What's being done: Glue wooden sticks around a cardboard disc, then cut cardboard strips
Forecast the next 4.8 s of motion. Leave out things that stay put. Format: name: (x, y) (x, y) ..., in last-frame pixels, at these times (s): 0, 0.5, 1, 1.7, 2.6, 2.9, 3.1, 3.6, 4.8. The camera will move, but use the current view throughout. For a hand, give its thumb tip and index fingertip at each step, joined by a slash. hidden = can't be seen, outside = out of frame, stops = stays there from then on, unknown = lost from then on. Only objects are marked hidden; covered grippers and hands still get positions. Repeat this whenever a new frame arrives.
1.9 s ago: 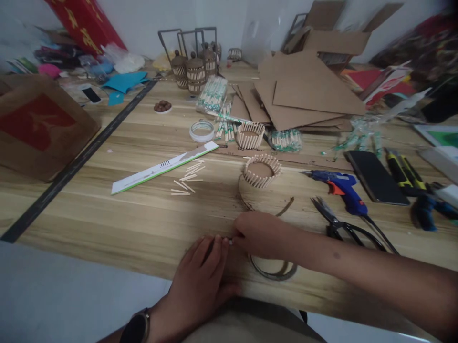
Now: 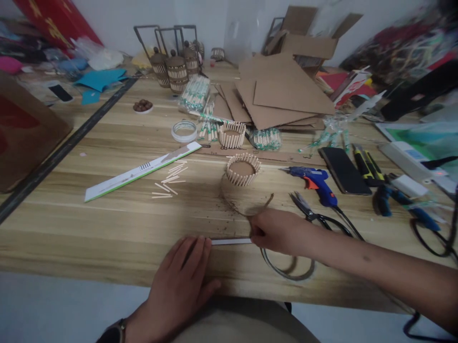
thin roll of double-sided tape: (288, 258) (258, 258) (260, 264) (299, 274) (306, 278) (305, 274) (298, 268) (310, 278) hidden
cardboard strip with white tape: (239, 240) (221, 239) (226, 241) (233, 244) (233, 244) (233, 244) (223, 243) (218, 246) (213, 233)
left hand: (217, 278)/(209, 243) (204, 269)/(203, 246) (216, 271)/(214, 244) (223, 272)/(220, 244) (221, 272)/(221, 244) (224, 262)/(221, 245) (238, 264)/(246, 254) (240, 261)/(251, 250) (257, 241)/(264, 240)
right hand: (258, 239)/(260, 246) (231, 237)/(232, 241) (235, 235)/(242, 258) (263, 249)/(269, 254) (267, 245)/(271, 252) (267, 244)/(269, 250) (263, 244)/(264, 247) (273, 246)/(288, 264) (288, 242)/(287, 247)

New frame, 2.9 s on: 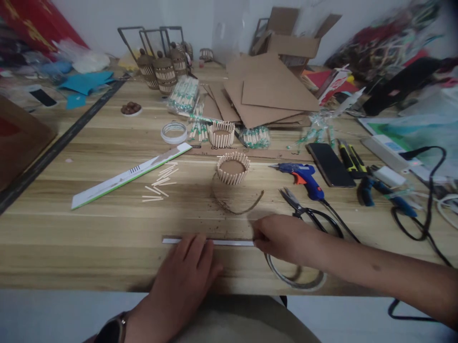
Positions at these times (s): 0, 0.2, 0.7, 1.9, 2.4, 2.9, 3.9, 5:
thin roll of double-sided tape: (295, 267) (288, 262) (301, 271) hidden (283, 230) (289, 226) (256, 185) (256, 188)
cardboard strip with white tape: (226, 242) (216, 242) (211, 246) (204, 233) (202, 235) (199, 235) (218, 215) (236, 126)
left hand: (216, 261)/(214, 245) (230, 261)/(238, 251) (232, 259)/(243, 247) (247, 238)/(254, 236) (250, 239)/(258, 248) (240, 230)/(245, 246) (215, 215)/(216, 217) (240, 220)/(247, 203)
right hand: (259, 240)/(262, 245) (255, 240)/(257, 244) (264, 241)/(279, 259) (278, 237)/(277, 242) (273, 240)/(273, 247) (280, 252)/(270, 239) (249, 196)/(246, 202) (261, 214)/(258, 217)

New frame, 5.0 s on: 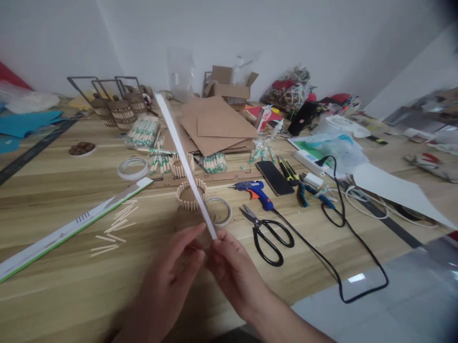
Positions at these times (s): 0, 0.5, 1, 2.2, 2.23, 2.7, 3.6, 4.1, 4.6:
cardboard strip with white tape: (184, 162) (208, 196) (205, 205) (185, 205) (185, 205) (186, 205) (185, 210) (188, 208) (189, 208)
black-handled scissors: (260, 226) (260, 226) (261, 229) (223, 257) (223, 257) (221, 256) (225, 259) stops
left hand: (197, 250)/(204, 231) (211, 237)/(197, 213) (211, 231)/(205, 213) (203, 230)/(200, 209) (203, 229)/(201, 209) (204, 227)/(200, 209) (201, 222)/(198, 235) (202, 227)/(201, 237) (203, 229)/(203, 241)
right hand: (213, 240)/(216, 242) (216, 251)/(215, 242) (271, 240)/(266, 225) (206, 289)/(208, 250) (206, 289)/(208, 250) (207, 282)/(208, 253) (213, 286)/(212, 261) (216, 287)/(212, 259) (214, 286)/(211, 264)

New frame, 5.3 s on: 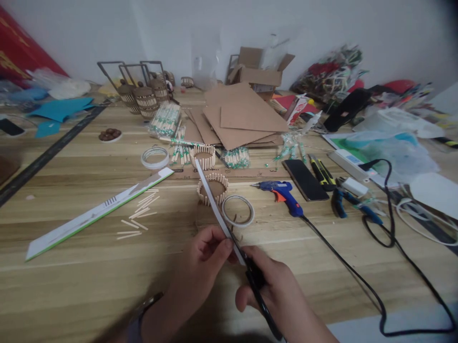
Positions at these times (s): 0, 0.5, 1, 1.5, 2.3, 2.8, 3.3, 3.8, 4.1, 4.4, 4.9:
cardboard strip with white tape: (218, 213) (216, 223) (217, 224) (218, 225) (221, 228) (216, 225) (219, 229) (225, 236) (226, 236) (225, 238) (229, 244)
left hand: (235, 239)/(231, 251) (224, 227)/(221, 239) (228, 229)/(221, 245) (227, 230)/(223, 245) (231, 235)/(226, 250) (224, 227)/(218, 241) (229, 230)/(223, 247) (233, 236)/(226, 249) (229, 230)/(226, 241) (227, 230)/(222, 243) (230, 233)/(223, 245)
right hand: (230, 288)/(230, 263) (230, 296)/(234, 274) (226, 297)/(232, 269) (230, 299)/(230, 267) (232, 292)/(231, 268) (235, 304)/(237, 277) (241, 296)/(240, 274) (241, 293)/(237, 269) (242, 293)/(240, 273) (237, 293)/(240, 274) (238, 288)/(237, 270)

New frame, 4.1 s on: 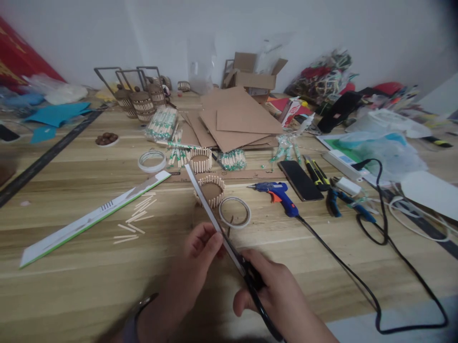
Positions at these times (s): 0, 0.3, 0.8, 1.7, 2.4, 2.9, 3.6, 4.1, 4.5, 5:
cardboard strip with white tape: (223, 237) (221, 240) (225, 246) (229, 248) (230, 255) (232, 257) (232, 261) (233, 264) (234, 265) (234, 270)
right hand: (240, 295)/(238, 275) (234, 295)/(237, 275) (236, 290)/(234, 272) (228, 285)/(237, 271) (232, 290)/(234, 269) (233, 289)/(234, 265) (230, 291)/(231, 268) (227, 289)/(231, 268) (229, 288)/(229, 267) (226, 294)/(230, 269)

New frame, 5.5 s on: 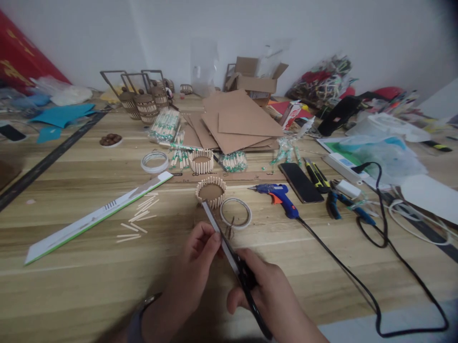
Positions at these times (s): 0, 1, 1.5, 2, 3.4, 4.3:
right hand: (225, 290)/(226, 265) (227, 296)/(229, 273) (228, 297)/(231, 270) (232, 291)/(232, 269) (227, 292)/(229, 270) (227, 281)/(229, 266)

